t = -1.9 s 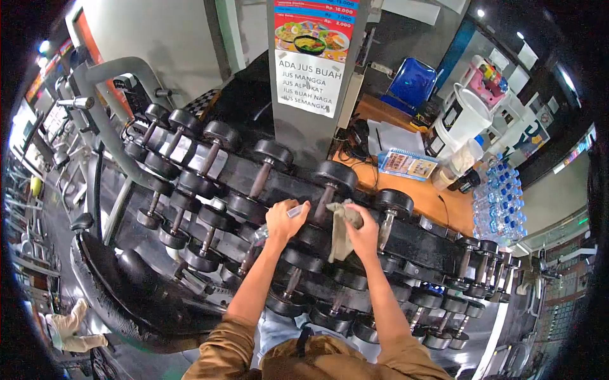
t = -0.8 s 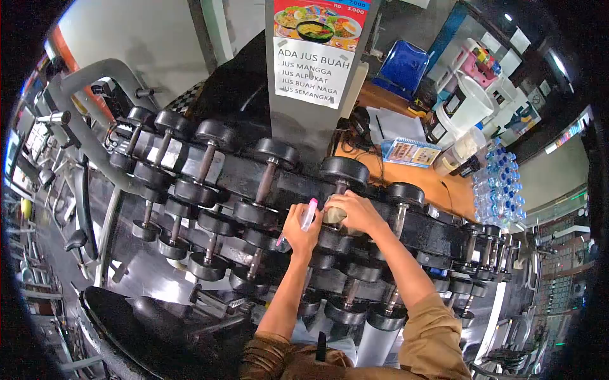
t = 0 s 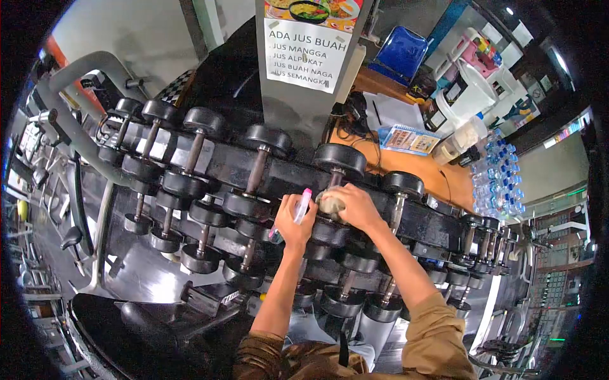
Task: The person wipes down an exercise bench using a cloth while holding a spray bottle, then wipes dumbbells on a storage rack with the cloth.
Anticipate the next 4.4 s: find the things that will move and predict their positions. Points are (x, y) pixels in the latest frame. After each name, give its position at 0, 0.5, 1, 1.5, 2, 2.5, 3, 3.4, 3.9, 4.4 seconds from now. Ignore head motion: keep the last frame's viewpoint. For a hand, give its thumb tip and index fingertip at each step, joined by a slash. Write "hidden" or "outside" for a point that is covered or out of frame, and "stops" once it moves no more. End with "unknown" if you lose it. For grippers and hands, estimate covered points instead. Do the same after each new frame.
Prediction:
clear spray bottle with pink nozzle: (292, 216) (294, 217) (293, 215) (296, 214) (295, 213) (297, 214) (300, 186) (303, 172) (311, 183) (312, 183)
beige cloth: (330, 204) (345, 192) (348, 198) (344, 210) (321, 210) (330, 195) (359, 203) (387, 167) (328, 151) (363, 178)
left hand: (311, 200)/(304, 201) (311, 202)/(303, 203) (310, 202)/(303, 202) (310, 202)/(303, 201) (308, 203)/(303, 201) (310, 203)/(305, 202) (331, 164)/(320, 176) (340, 149)/(327, 160) (318, 166)/(318, 174) (321, 166)/(322, 176)
right hand: (340, 207)/(327, 194) (349, 194)/(346, 178) (347, 193)/(354, 185) (341, 213)/(342, 202) (328, 213)/(320, 206) (332, 193)/(327, 185) (357, 198)/(355, 183) (387, 159)/(388, 148) (329, 155)/(324, 143) (363, 174)/(368, 162)

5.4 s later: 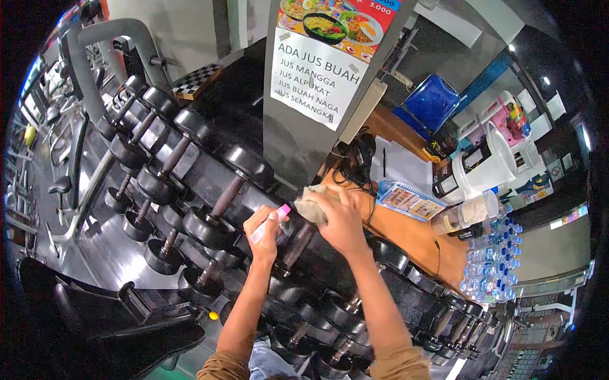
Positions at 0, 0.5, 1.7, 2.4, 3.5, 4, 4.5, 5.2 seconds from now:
clear spray bottle with pink nozzle: (265, 228) (253, 229) (251, 234) (257, 232) (252, 228) (263, 229) stops
beige cloth: (312, 207) (308, 206) (328, 206) (323, 246) (315, 227) (343, 205) (329, 207) (329, 209)
left hand: (275, 212)/(284, 219) (255, 212)/(269, 216) (249, 221)/(265, 220) (258, 214)/(272, 218) (248, 214)/(263, 216) (264, 214)/(278, 218) (263, 212)/(277, 218) (269, 212)/(281, 219)
right hand: (318, 214)/(310, 197) (288, 203)/(289, 193) (292, 223)/(289, 220) (330, 254)/(320, 239) (286, 220)/(290, 219) (342, 178)/(342, 170) (316, 189)/(316, 185) (319, 187)/(320, 176)

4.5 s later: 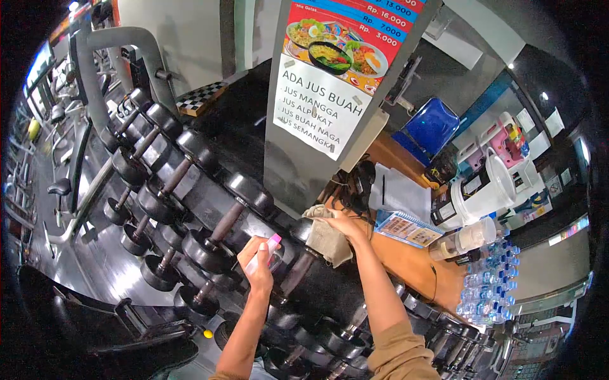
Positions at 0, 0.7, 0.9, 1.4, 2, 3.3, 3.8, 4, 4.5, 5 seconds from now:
clear spray bottle with pink nozzle: (261, 256) (265, 256) (263, 255) (261, 258) (215, 352) (231, 332) (236, 330) (234, 330) stops
beige cloth: (327, 236) (327, 238) (328, 238) (336, 251) (317, 360) (253, 313) (271, 319) (253, 308) (239, 297) (268, 322)
left hand: (263, 242)/(276, 248) (268, 243)/(280, 249) (265, 241)/(279, 247) (268, 245)/(278, 248) (229, 346)/(230, 348) (242, 328)/(238, 325) (246, 330)/(239, 322) (245, 329)/(238, 321) (240, 325)/(235, 320) (237, 324)/(236, 320)
right hand: (315, 218)/(315, 213) (318, 218)/(319, 206) (316, 219)/(314, 214) (350, 238)/(357, 230) (319, 354)/(324, 340) (261, 318)/(251, 306) (278, 325)/(270, 314) (259, 316)/(249, 306) (241, 297)/(239, 293) (272, 328)/(272, 315)

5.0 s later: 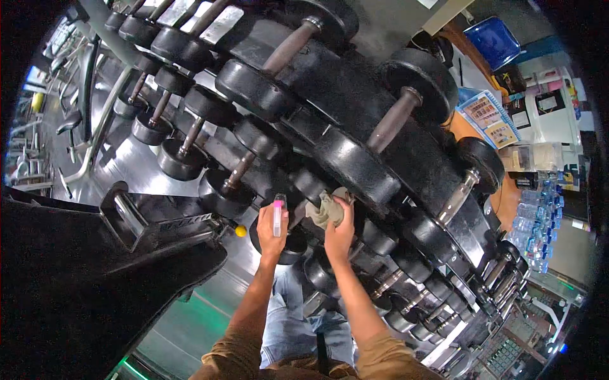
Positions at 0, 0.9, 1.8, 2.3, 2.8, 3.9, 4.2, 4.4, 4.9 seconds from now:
clear spray bottle with pink nozzle: (277, 217) (278, 216) (278, 220) (267, 229) (265, 232) (255, 260) stops
beige cloth: (326, 209) (327, 215) (328, 230) (344, 240) (324, 238) (294, 220) (298, 230) (318, 228) (305, 231)
left hand: (285, 211)/(282, 207) (287, 211)/(283, 205) (287, 212)/(284, 206) (285, 229)/(277, 227) (283, 229)/(274, 228) (265, 226)/(270, 234) (262, 226)/(270, 229) (260, 226)/(270, 226) (259, 223)/(268, 232)
right hand: (331, 218)/(334, 199) (344, 209)/(351, 207) (343, 228)/(345, 220) (353, 237)/(354, 229) (326, 235)/(336, 225) (302, 226)/(294, 211) (305, 237)/(297, 222) (320, 223)/(330, 214) (299, 225)/(306, 218)

